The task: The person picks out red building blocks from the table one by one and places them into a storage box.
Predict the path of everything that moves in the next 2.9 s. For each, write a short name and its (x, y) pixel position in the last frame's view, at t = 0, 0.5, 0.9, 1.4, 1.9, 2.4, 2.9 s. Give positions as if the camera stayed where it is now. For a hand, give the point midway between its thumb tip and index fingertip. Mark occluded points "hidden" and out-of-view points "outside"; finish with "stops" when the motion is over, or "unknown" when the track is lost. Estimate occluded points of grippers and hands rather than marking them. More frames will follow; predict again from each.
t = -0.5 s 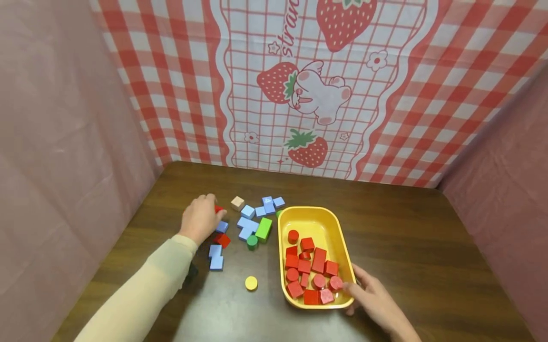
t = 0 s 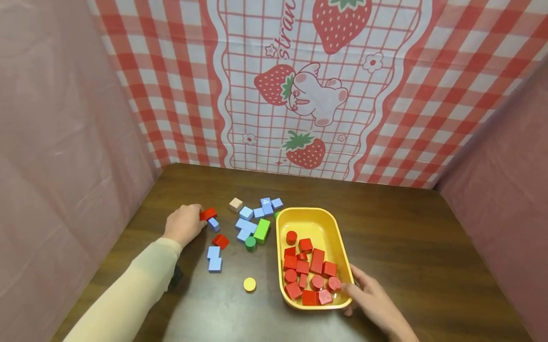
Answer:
long red rectangular block: (207, 215) (261, 209) (301, 224) (297, 229) stops
small red block: (221, 241) (221, 241) (221, 241) (221, 242) (221, 243) (217, 237) (210, 232)
small blue block: (213, 224) (220, 226) (225, 227) stops
left hand: (211, 219) (266, 210) (303, 225) (290, 218) (227, 233) (229, 239) (222, 233)

